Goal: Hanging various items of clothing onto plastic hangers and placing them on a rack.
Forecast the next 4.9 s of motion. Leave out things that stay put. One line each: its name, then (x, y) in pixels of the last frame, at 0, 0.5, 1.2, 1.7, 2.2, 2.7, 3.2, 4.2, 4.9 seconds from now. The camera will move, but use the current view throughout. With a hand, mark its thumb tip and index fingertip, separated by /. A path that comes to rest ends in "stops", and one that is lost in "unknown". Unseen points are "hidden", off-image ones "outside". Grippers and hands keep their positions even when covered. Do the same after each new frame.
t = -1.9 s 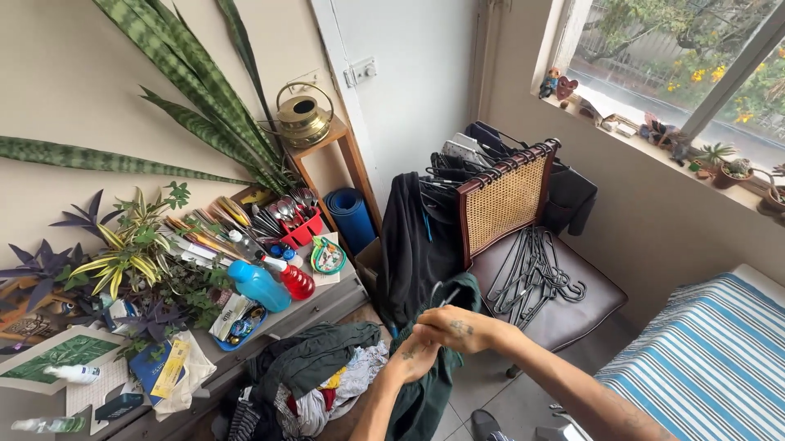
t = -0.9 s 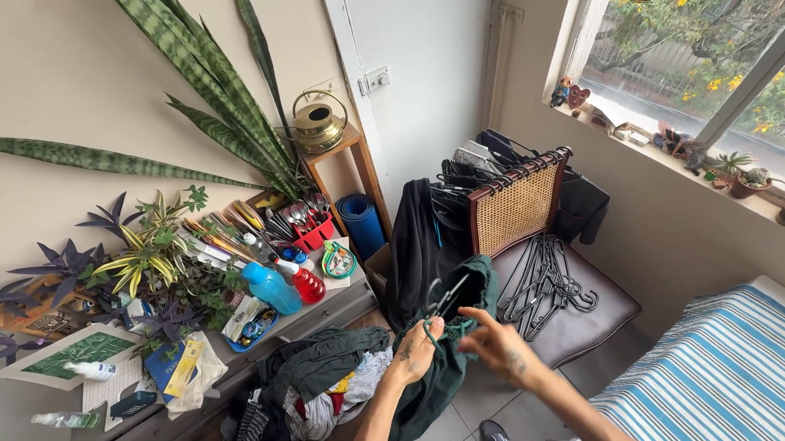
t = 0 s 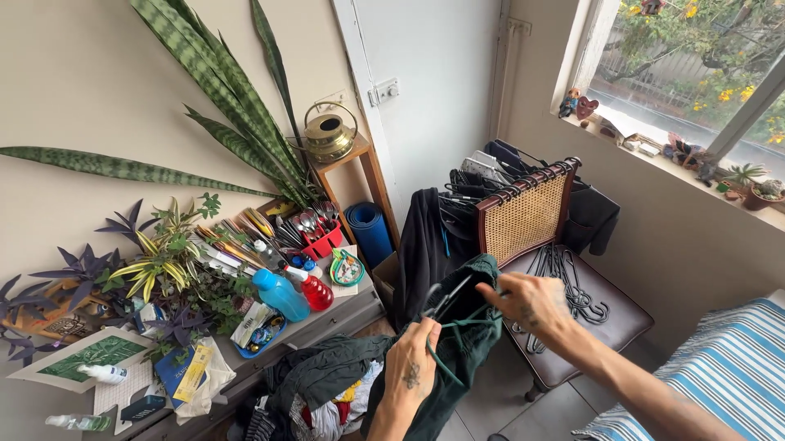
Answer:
dark green drawstring pants: (456, 337) (462, 329) (429, 333) (441, 317) (451, 223) (443, 158) (439, 131) (431, 154) (417, 161)
black plastic hanger: (442, 301) (416, 303) (428, 285) (439, 281) (453, 214) (453, 204) (451, 207) (454, 206) hidden
left hand: (436, 325)/(434, 328) (411, 342)/(409, 346) (407, 298)/(409, 291) (410, 293)/(416, 284) (442, 227)/(441, 226) (440, 212)/(442, 211) (436, 212)/(439, 213) (460, 214)/(460, 214) (462, 214)/(462, 208)
right hand: (479, 289)/(511, 298) (516, 257)/(520, 251) (485, 276)/(494, 244) (476, 280)/(475, 257) (452, 258)/(465, 257) (490, 209)/(494, 205) (471, 212)/(469, 208) (471, 200)/(471, 197) (468, 197)/(467, 192)

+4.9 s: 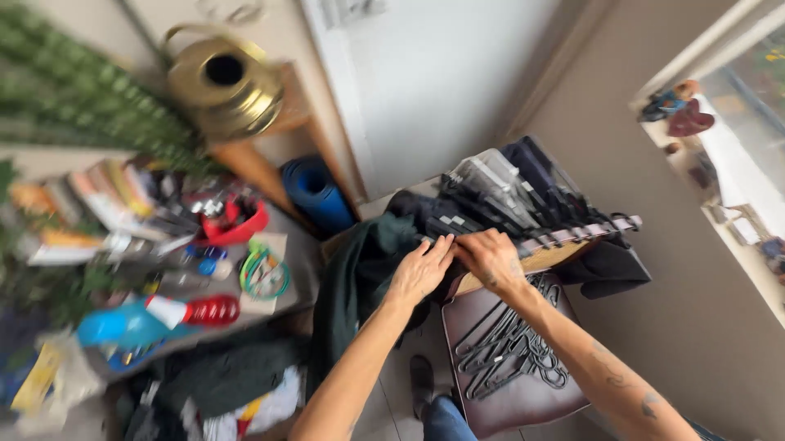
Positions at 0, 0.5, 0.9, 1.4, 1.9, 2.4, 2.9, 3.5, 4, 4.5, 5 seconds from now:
dark green drawstring pants: (358, 276) (357, 297) (400, 251) (431, 257) (405, 262) stops
olive green pants: (221, 374) (221, 374) (221, 374) (221, 374) (221, 374) (197, 403) outside outside outside outside outside
left hand: (437, 268)/(441, 255) outside outside outside outside outside outside outside/(198, 438) outside outside outside
right hand: (453, 258)/(456, 249) (339, 342)/(320, 319) (378, 340)/(361, 332) (385, 335)/(372, 320) (276, 391)/(266, 348) (257, 362)/(267, 362) (204, 408)/(206, 419) (258, 407)/(277, 402) (302, 436)/(292, 440) outside outside

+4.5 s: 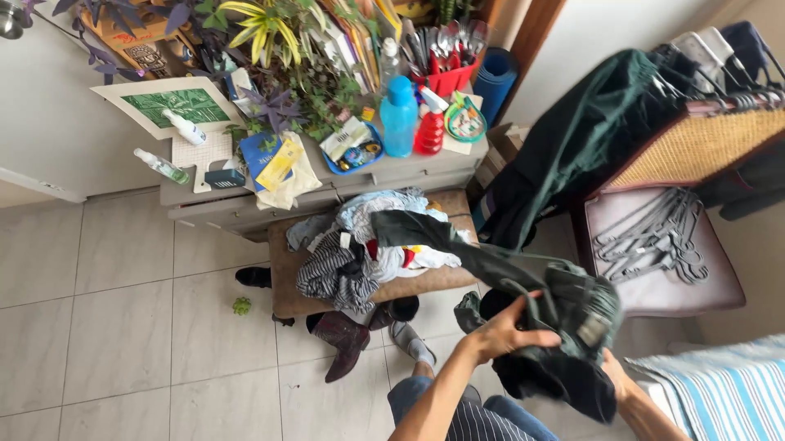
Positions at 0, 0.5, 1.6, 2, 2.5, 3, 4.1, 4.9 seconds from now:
olive green pants: (554, 325) (650, 434) outside outside outside outside outside outside
left hand: (553, 340)/(543, 290) outside/(610, 386) outside outside outside outside outside outside
right hand: (588, 366)/(573, 359) outside/(643, 433) outside outside outside outside outside outside

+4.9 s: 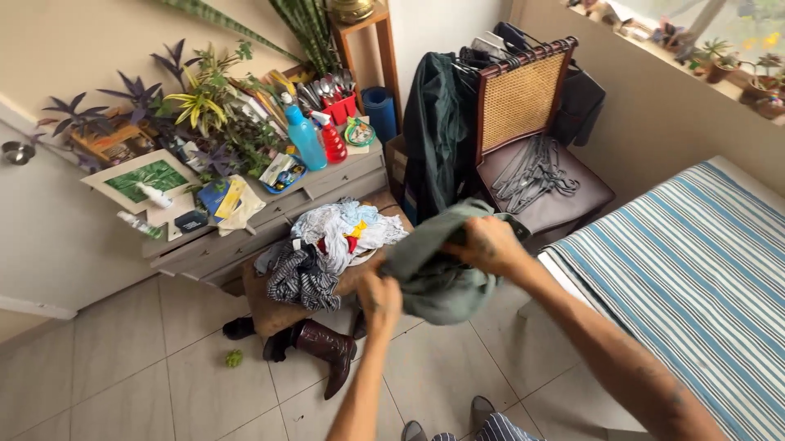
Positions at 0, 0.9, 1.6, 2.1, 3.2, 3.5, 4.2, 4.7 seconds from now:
olive green pants: (444, 267) (448, 320) (418, 322) (436, 309) (421, 323) (418, 320) (447, 282) (452, 292)
left hand: (388, 274)/(389, 260) (421, 271)/(433, 266) (403, 262)/(395, 261) (428, 302)/(407, 283) (392, 293)/(377, 302) (413, 236)/(422, 261) (400, 233)/(421, 238) (417, 228)/(433, 233)
right hand: (449, 249)/(456, 233) (475, 283)/(474, 274) (431, 361)/(446, 361) (456, 315)/(458, 301) (449, 282)/(454, 283) (437, 270)/(437, 260) (478, 239)/(472, 239) (487, 227)/(488, 218)

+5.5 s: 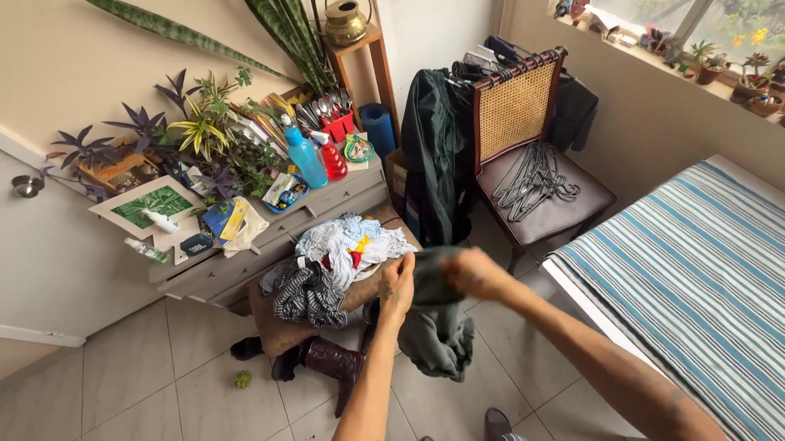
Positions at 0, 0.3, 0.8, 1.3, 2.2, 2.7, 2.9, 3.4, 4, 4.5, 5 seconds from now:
olive green pants: (435, 312) (438, 309) (448, 308) (445, 309) (446, 294) (448, 310) (444, 302) (444, 314) (437, 257) (411, 257) (474, 252)
left hand: (408, 251)/(411, 269) (401, 243)/(407, 263) (413, 250)/(427, 257) (414, 243)/(424, 272) (407, 256)/(417, 271) (421, 260)/(427, 266) (409, 262)/(413, 270) (444, 269)/(438, 265) (431, 211)/(434, 203) (428, 324)/(394, 352) (372, 266)/(381, 255)
right hand: (457, 278)/(447, 272) (468, 253)/(448, 240) (477, 297)/(483, 292) (449, 279)/(461, 275) (453, 226)/(455, 243) (453, 302)/(459, 299) (461, 293)/(469, 280) (443, 266)/(444, 244) (432, 311)/(438, 296) (465, 164)/(442, 162) (543, 159)/(526, 164)

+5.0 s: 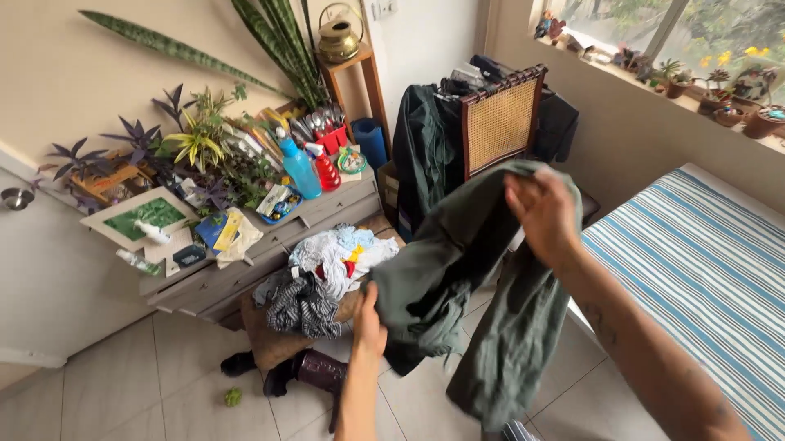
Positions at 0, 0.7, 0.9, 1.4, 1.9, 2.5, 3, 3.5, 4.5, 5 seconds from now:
olive green pants: (472, 276) (437, 323) (432, 318) (464, 338) (448, 355) (466, 326) (447, 338) (428, 375) (449, 339) (436, 355)
left hand: (371, 290)/(379, 279) (472, 345)/(421, 307) (455, 337)/(409, 292) (419, 290)/(435, 287) (388, 306)/(360, 282) (409, 304)/(411, 297) (419, 292)/(426, 292) (421, 325)/(397, 319) (401, 316)/(409, 327) (420, 291)/(419, 306)
right hand: (535, 185)/(519, 190) (456, 352)/(460, 349) (453, 324)/(451, 316) (450, 348)/(450, 325) (461, 312)/(456, 310) (471, 278)/(468, 285) (460, 336)/(451, 327) (460, 346)/(459, 344) (490, 292)/(490, 289) (459, 333)/(452, 327)

